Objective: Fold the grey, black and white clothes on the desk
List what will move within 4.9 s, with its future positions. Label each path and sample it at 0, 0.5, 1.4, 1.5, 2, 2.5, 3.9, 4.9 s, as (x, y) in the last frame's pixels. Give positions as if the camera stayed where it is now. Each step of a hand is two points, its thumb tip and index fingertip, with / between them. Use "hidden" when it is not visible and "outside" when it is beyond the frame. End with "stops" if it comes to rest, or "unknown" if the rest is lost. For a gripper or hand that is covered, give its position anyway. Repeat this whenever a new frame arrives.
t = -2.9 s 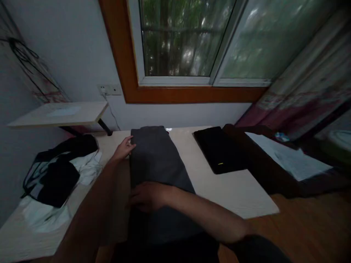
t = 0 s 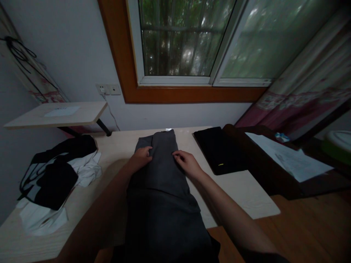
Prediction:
left hand: (151, 157)/(153, 149) (165, 163)/(169, 159) (153, 168)/(152, 163) (152, 168)/(153, 162) (145, 161)/(144, 154) (143, 166)/(138, 154) (134, 169)/(134, 160) (140, 152)/(139, 140)
right hand: (176, 157)/(172, 155) (165, 141)/(163, 136) (181, 143)/(183, 141) (182, 142)/(184, 140) (168, 136)/(171, 127) (153, 140)/(146, 140) (163, 141)/(161, 137) (172, 158)/(169, 155)

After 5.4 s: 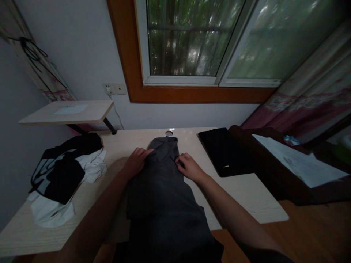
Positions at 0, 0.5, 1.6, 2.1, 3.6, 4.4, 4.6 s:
dark grey T-shirt: (161, 191) (161, 190) (161, 186) (162, 186) (163, 178) stops
left hand: (143, 160)/(153, 150) (148, 156)/(148, 141) (148, 148)/(148, 140) (146, 147)/(144, 139) (140, 141)/(139, 136) (146, 149)/(145, 142) (142, 151)/(141, 143)
right hand: (178, 165)/(175, 163) (178, 165)/(174, 162) (162, 151)/(158, 145) (174, 140)/(172, 138) (174, 136)/(172, 136) (170, 148)/(172, 141) (181, 148)/(182, 141)

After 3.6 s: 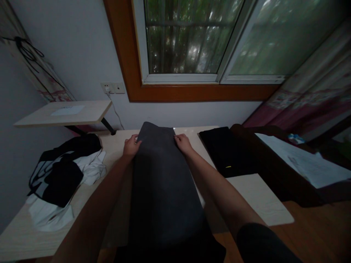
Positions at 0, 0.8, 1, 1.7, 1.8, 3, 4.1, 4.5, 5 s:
left hand: (140, 141)/(139, 136) (145, 150)/(145, 143) (141, 152)/(141, 144) (137, 160)/(139, 152) (138, 162)/(142, 155) (138, 154)/(140, 149) (143, 153)/(144, 144) (140, 164)/(142, 156) (138, 165)/(141, 157)
right hand: (174, 136)/(172, 136) (170, 148)/(172, 141) (182, 148)/(182, 141) (185, 151)/(183, 146) (184, 152)/(182, 146) (180, 148)/(177, 152) (176, 148)/(176, 141) (184, 153)/(183, 145) (181, 156)/(178, 149)

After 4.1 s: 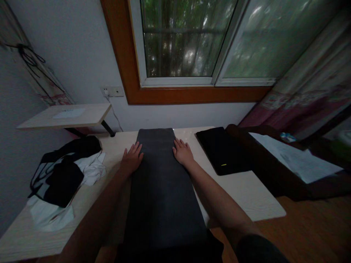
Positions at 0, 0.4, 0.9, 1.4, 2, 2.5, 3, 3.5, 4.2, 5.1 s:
dark grey T-shirt: (162, 181) (161, 182) (161, 182) (160, 181) (159, 170) (159, 170) (158, 167) (157, 162) stops
left hand: (142, 154)/(142, 145) (139, 165)/(141, 157) (137, 165)/(140, 158) (137, 161)/(140, 153) (137, 151)/(139, 144) (139, 161)/(141, 153) (137, 159)/(140, 152) (136, 155)/(136, 146) (135, 177)/(132, 164) (134, 189)/(136, 189)
right hand: (173, 148)/(174, 141) (181, 153)/(181, 146) (178, 155)/(176, 149) (178, 152)/(175, 146) (175, 144)/(173, 139) (176, 155)/(174, 148) (178, 155)/(175, 148) (176, 151)/(175, 144) (167, 202)/(166, 192) (176, 194)/(175, 196)

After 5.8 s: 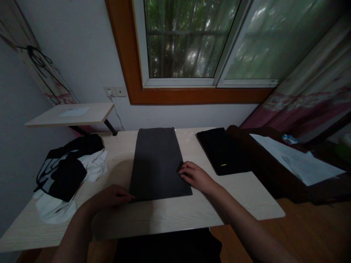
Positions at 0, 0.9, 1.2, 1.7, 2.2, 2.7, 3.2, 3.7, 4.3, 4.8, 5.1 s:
dark grey T-shirt: (159, 162) (158, 162) (159, 162) (160, 163) (160, 164) (161, 163) (161, 177) (156, 159) (157, 160) (160, 174) (160, 174)
left hand: (131, 200)/(134, 202) (130, 183)/(138, 178) (131, 182)/(138, 182) (129, 186)/(138, 181) (131, 192)/(142, 187) (134, 188)/(143, 187) (129, 208)/(131, 210) unknown
right hand: (182, 176)/(179, 175) (186, 184)/(183, 183) (190, 181)/(185, 178) (191, 180)/(186, 178) (192, 179)/(188, 175) (193, 178)/(189, 176) (201, 196)/(198, 198) (182, 149)/(181, 144) (182, 179)/(175, 171) (190, 194)/(180, 193) (185, 178)/(177, 171)

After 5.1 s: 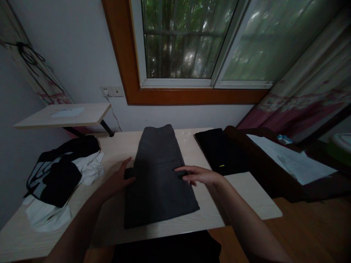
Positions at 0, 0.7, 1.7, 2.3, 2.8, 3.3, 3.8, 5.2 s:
dark grey T-shirt: (159, 176) (160, 161) (156, 175) (156, 178) (156, 183) (156, 184) (155, 183) (156, 177)
left hand: (135, 177)/(131, 158) (132, 145)/(124, 136) (131, 164)/(131, 152) (136, 164)/(131, 148) (132, 161)/(131, 152) (133, 160)/(130, 159) (130, 158)/(128, 158) (130, 149)/(127, 138)
right hand: (184, 180)/(175, 173) (182, 148)/(179, 140) (178, 163)/(175, 160) (177, 164)/(175, 161) (178, 161)/(175, 157) (178, 161)/(175, 154) (177, 161)/(174, 154) (182, 149)/(179, 150)

